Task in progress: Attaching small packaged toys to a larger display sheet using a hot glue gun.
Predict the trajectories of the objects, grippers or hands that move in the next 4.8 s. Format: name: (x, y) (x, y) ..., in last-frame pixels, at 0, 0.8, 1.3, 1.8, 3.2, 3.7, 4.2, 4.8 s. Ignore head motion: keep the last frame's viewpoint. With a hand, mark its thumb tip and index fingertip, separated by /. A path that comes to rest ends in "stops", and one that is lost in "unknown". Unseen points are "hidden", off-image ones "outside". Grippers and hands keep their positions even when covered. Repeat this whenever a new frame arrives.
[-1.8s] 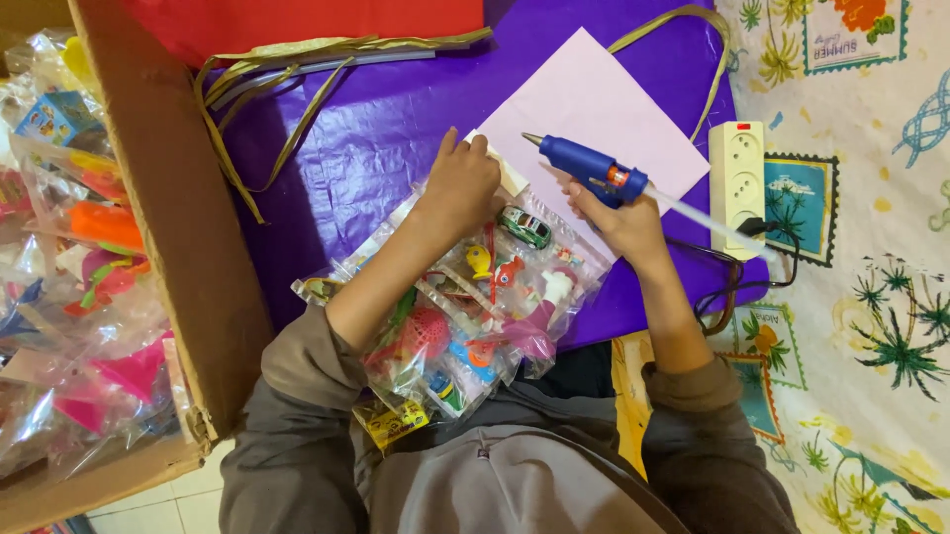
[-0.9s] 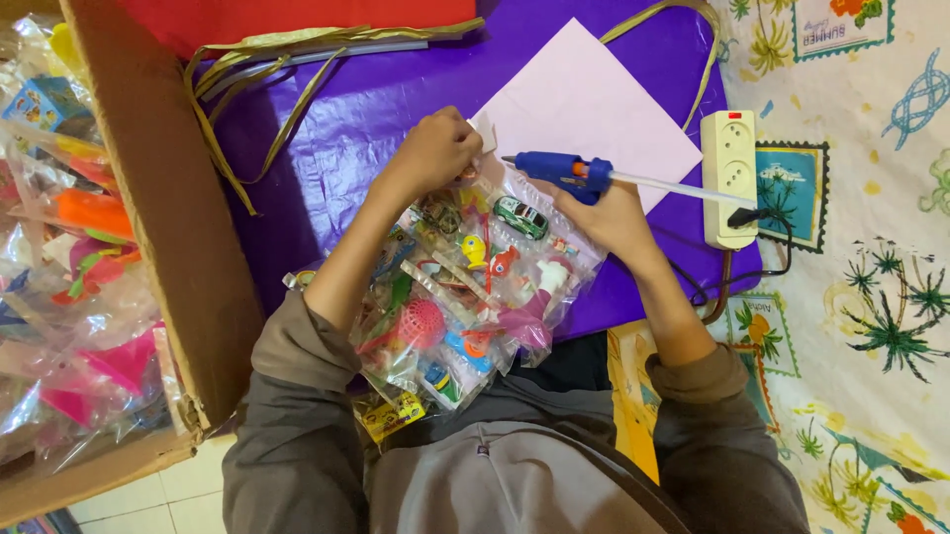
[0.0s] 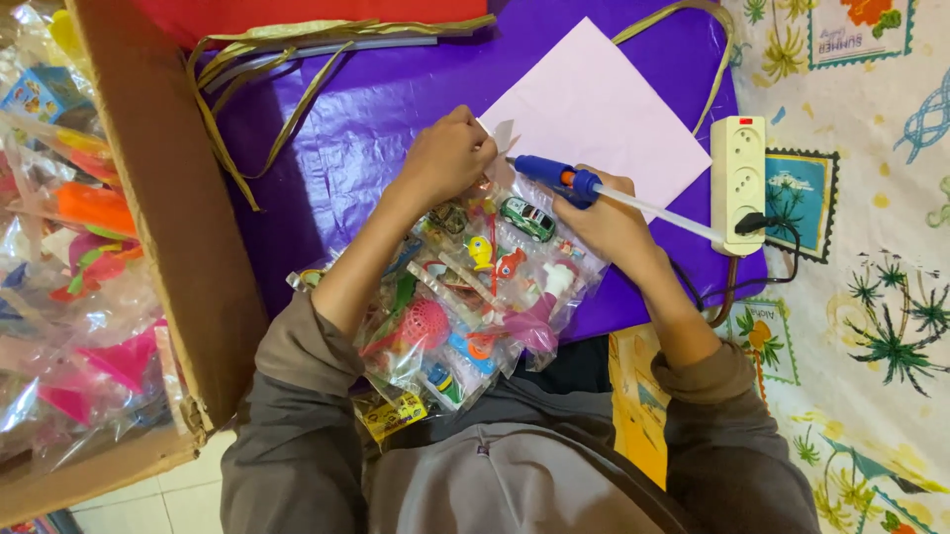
blue hot glue gun: (555, 177) (602, 186) (601, 199) (597, 196) (560, 189) (559, 194) (566, 194) (562, 206)
left hand: (491, 148)/(486, 158) (494, 191)/(502, 158) (490, 186)/(498, 160) (498, 184)/(502, 164) (496, 162)/(491, 169) (498, 162)/(492, 168) (499, 166)/(493, 171) (489, 191)/(498, 182)
right hand: (551, 200)/(566, 197) (590, 215)/(614, 215) (597, 227)/(609, 229) (589, 213)/(588, 209) (554, 215)/(573, 214) (557, 222)/(572, 224) (558, 221)/(577, 220) (559, 231)/(584, 226)

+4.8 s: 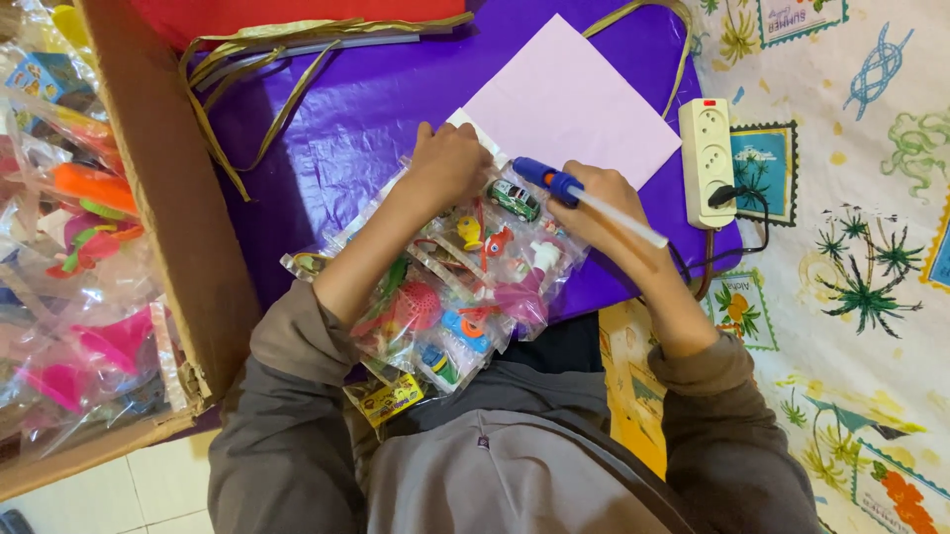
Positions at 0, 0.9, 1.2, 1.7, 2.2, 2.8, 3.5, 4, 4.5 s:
blue hot glue gun: (546, 179) (572, 177) (567, 181) (554, 177) (550, 183) (549, 195) (577, 161) (602, 187) (617, 211)
left hand: (477, 174)/(485, 166) (485, 173)/(492, 158) (496, 164)/(497, 149) (487, 162)/(489, 159) (489, 161)/(489, 159) (490, 162)/(488, 161) (492, 161)/(492, 158) (495, 170)/(500, 168) (489, 145)/(501, 132)
right hand: (545, 203)/(568, 198) (562, 198)/(579, 195) (558, 200)/(573, 195) (545, 199)/(560, 193) (545, 201)/(560, 201) (570, 210)/(568, 192) (563, 188)/(567, 196) (609, 219)/(613, 190) (644, 242)/(637, 207)

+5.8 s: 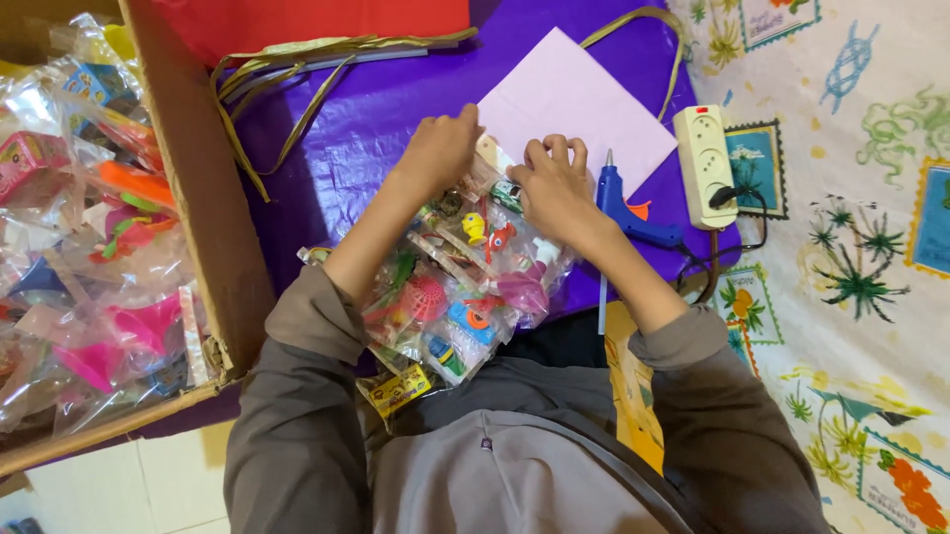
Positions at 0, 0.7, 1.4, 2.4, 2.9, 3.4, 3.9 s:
bagged orange toy camera: (135, 182) (135, 182) (135, 182) (135, 182) (118, 205) outside (35, 275)
left hand: (480, 133)/(469, 127) (455, 179)/(442, 173) (220, 336)/(217, 335) (27, 358)/(33, 362) (52, 344)/(27, 343) outside outside
right hand: (527, 185)/(516, 184) (508, 188)/(511, 211) (314, 290)/(330, 281) (91, 282)/(83, 279) (118, 246)/(84, 225) outside outside

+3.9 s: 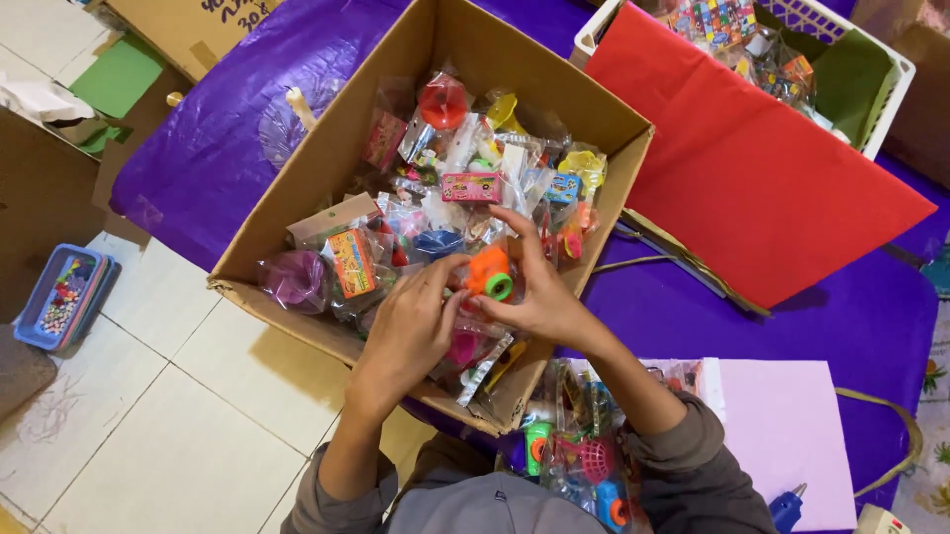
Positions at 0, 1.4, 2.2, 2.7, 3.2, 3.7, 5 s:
bagged orange toy camera: (490, 274) (482, 274) (479, 264) (477, 266) (488, 284) (477, 291) (503, 315)
left hand: (467, 295)/(469, 257) (465, 290)/(455, 289) (459, 285)/(447, 282) (449, 267)/(444, 267) (472, 284)/(464, 272) (464, 284)/(446, 302) (492, 307)/(492, 258)
right hand: (469, 303)/(488, 208) (485, 291)/(475, 252) (482, 300)/(496, 246) (493, 285)/(495, 288) (507, 297)/(511, 304) (493, 308)/(502, 307) (512, 280)/(526, 310)

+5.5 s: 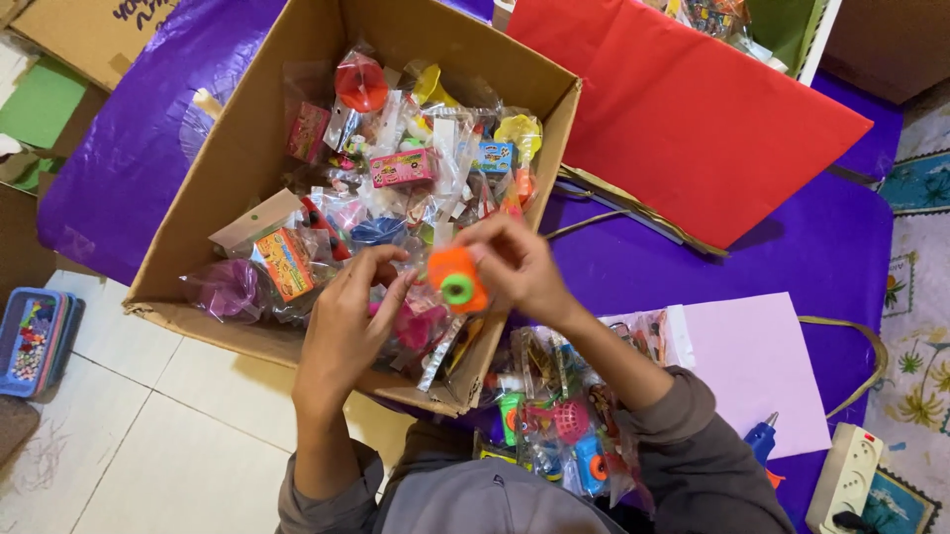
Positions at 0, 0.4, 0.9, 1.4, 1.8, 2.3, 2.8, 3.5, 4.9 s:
blue hot glue gun: (758, 442) (758, 442) (758, 442) (758, 442) (758, 442) (758, 442) (768, 450) (747, 361) (742, 354)
bagged orange toy camera: (456, 280) (604, 288) (581, 355) (670, 400) (664, 382) (689, 355) (672, 330) (633, 310) (643, 311)
left hand: (413, 277)/(406, 259) (400, 272)/(405, 257) (597, 408)/(603, 355) (671, 399)/(682, 350) (669, 346)/(672, 331) (709, 320)/(703, 320) (694, 300)/(687, 297) (653, 289)/(645, 295) (659, 289)/(658, 295)
right hand: (470, 248)/(470, 245) (603, 244)/(596, 247) (609, 355)/(591, 324) (728, 426)/(731, 375) outside/(812, 487) (766, 522)/(781, 481) (769, 482)/(789, 458) (748, 383)/(748, 379) (758, 371)/(759, 363)

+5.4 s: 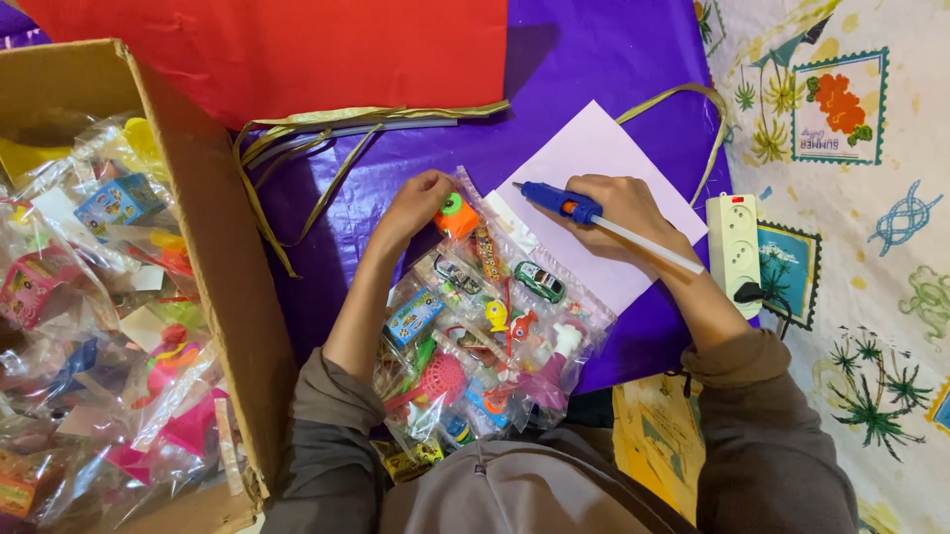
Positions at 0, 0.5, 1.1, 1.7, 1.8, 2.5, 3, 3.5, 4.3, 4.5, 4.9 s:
blue hot glue gun: (561, 203) (562, 224) (560, 235) (578, 207) (585, 212) (589, 191) (589, 200) (568, 205) stops
bagged orange toy camera: (456, 215) (457, 214) (455, 212) (458, 211) (457, 211) (510, 224) (522, 230) stops
left hand: (453, 185)/(464, 186) (452, 185)/(463, 187) (451, 184)/(462, 186) (451, 181)/(459, 184) (451, 181)/(459, 184) (509, 186)/(502, 186) (506, 201)/(507, 185) (511, 200)/(511, 192) (516, 203)/(515, 196) (515, 203)/(515, 195) (527, 215)/(516, 189)
right hand: (571, 214)/(571, 209) (586, 248)/(568, 207) (578, 228)/(573, 221) (568, 236)/(589, 250) (587, 238)/(594, 256) (536, 220)/(555, 209) (559, 222)/(563, 216) (552, 223)/(563, 217) (558, 225)/(565, 215) stops

